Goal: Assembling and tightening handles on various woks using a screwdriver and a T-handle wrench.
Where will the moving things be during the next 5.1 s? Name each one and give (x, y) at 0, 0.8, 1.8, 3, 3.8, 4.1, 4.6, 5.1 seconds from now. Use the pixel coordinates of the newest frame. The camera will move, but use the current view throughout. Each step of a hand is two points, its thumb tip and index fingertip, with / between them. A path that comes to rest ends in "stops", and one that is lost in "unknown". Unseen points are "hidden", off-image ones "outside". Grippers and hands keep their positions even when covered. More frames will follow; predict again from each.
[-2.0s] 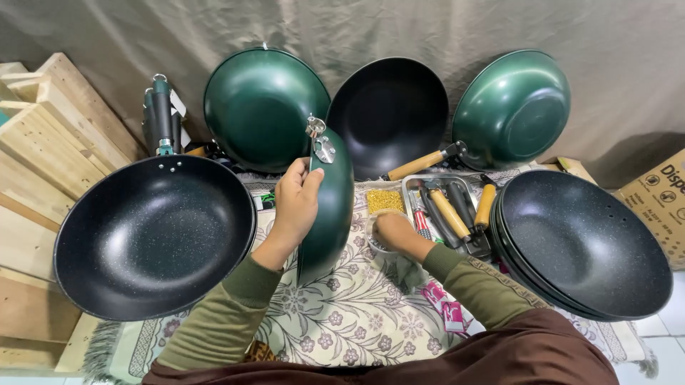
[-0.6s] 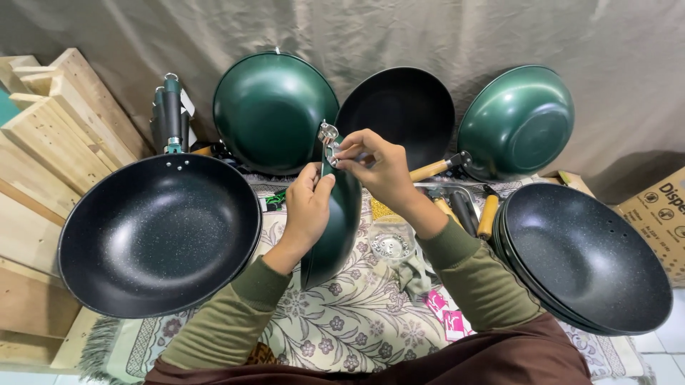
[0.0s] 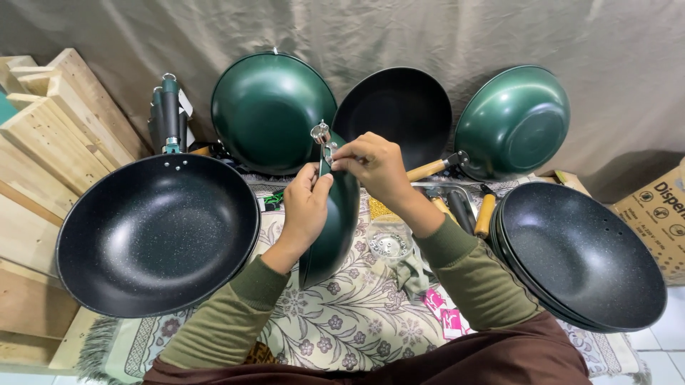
left hand: (328, 177)/(333, 180) (329, 180)/(336, 180) (331, 180)/(338, 178) (333, 181)/(339, 179) (345, 187)/(352, 183) (345, 190)/(352, 182) (342, 191)/(342, 174) (342, 192)/(346, 179)
right hand: (335, 163)/(337, 158) (337, 166)/(340, 161) (336, 168)/(339, 161) (347, 178)/(343, 165) (348, 171)/(348, 168) stops

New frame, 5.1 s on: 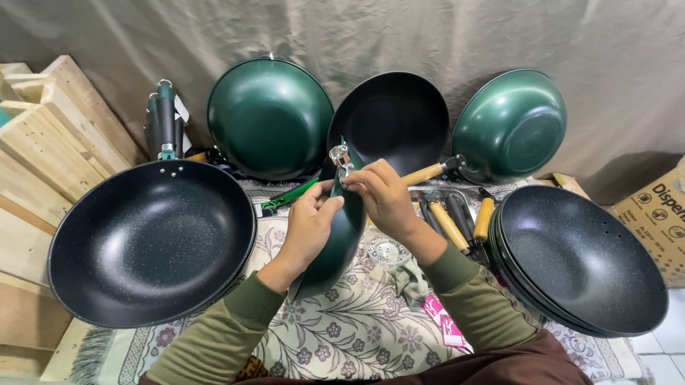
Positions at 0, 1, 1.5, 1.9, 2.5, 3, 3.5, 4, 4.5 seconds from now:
green wok with black interior and metal bracket: (336, 231) (333, 230) (333, 230) (330, 223) (320, 218) (307, 216) (308, 222) (315, 226) (318, 235)
small clear cup of nuts and screws: (387, 252) (387, 252) (387, 252) (387, 252) (373, 250) (353, 240) (346, 195) stops
left hand: (340, 200)/(343, 186) (334, 199)/(340, 182) (336, 198)/(340, 181) (328, 194)/(330, 177) (305, 185)/(305, 173) (284, 182)/(284, 170) (283, 182)/(285, 172) (299, 192)/(269, 163) (350, 225)/(308, 163)
right hand: (348, 182)/(345, 180) (343, 183)/(340, 178) (342, 182)/(346, 180) (370, 185)/(374, 178) (393, 238)/(388, 230) (371, 226)/(371, 218) (364, 216)/(377, 201) (311, 264)/(324, 184) (370, 249)/(349, 203)

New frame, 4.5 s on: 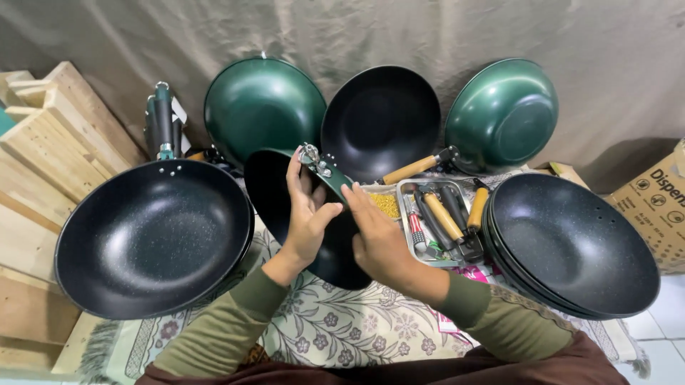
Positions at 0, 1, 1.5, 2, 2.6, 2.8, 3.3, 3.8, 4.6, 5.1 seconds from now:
green wok with black interior and metal bracket: (312, 219) (362, 284) (350, 274) stops
screwdriver with stars-and-stripes handle: (415, 228) (415, 228) (415, 228) (415, 228) (399, 218) (394, 215) (380, 208) (338, 248) stops
left hand: (344, 210)/(303, 151) (310, 218)/(305, 220) (305, 211)/(300, 212) (354, 214)/(354, 203) (421, 226)/(420, 219) (421, 220)/(423, 215) (355, 223)/(348, 227) (336, 233)/(347, 244) stops
right hand: (365, 233)/(342, 188) (403, 222)/(386, 203) (391, 216)/(384, 202) (426, 198)/(423, 190) (424, 215)/(426, 216) (419, 219)/(424, 214) (381, 221)/(384, 201) (335, 249)/(341, 238) (335, 244)/(341, 235) (335, 243)/(342, 234)

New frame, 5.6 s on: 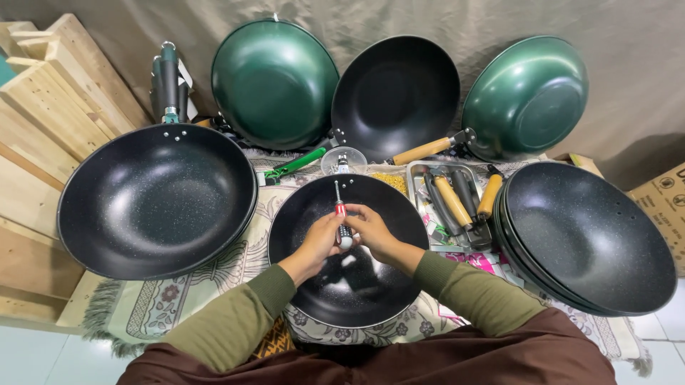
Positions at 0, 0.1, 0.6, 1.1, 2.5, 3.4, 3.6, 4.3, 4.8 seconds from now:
left hand: (343, 210)/(343, 214) (343, 211)/(342, 213) (344, 224)/(341, 212) (346, 221)/(337, 215) (353, 225)/(339, 214) (355, 232)/(340, 217) (356, 232)/(337, 217) (356, 240)/(343, 219) (355, 240)/(343, 220)
right hand: (342, 221)/(345, 208) (342, 220)/(345, 208) (341, 219)/(344, 207) (344, 216)/(350, 201) (340, 213)/(345, 228) (338, 216)/(345, 230) (337, 218)/(344, 229) (343, 225)/(352, 233) (346, 223)/(350, 231)

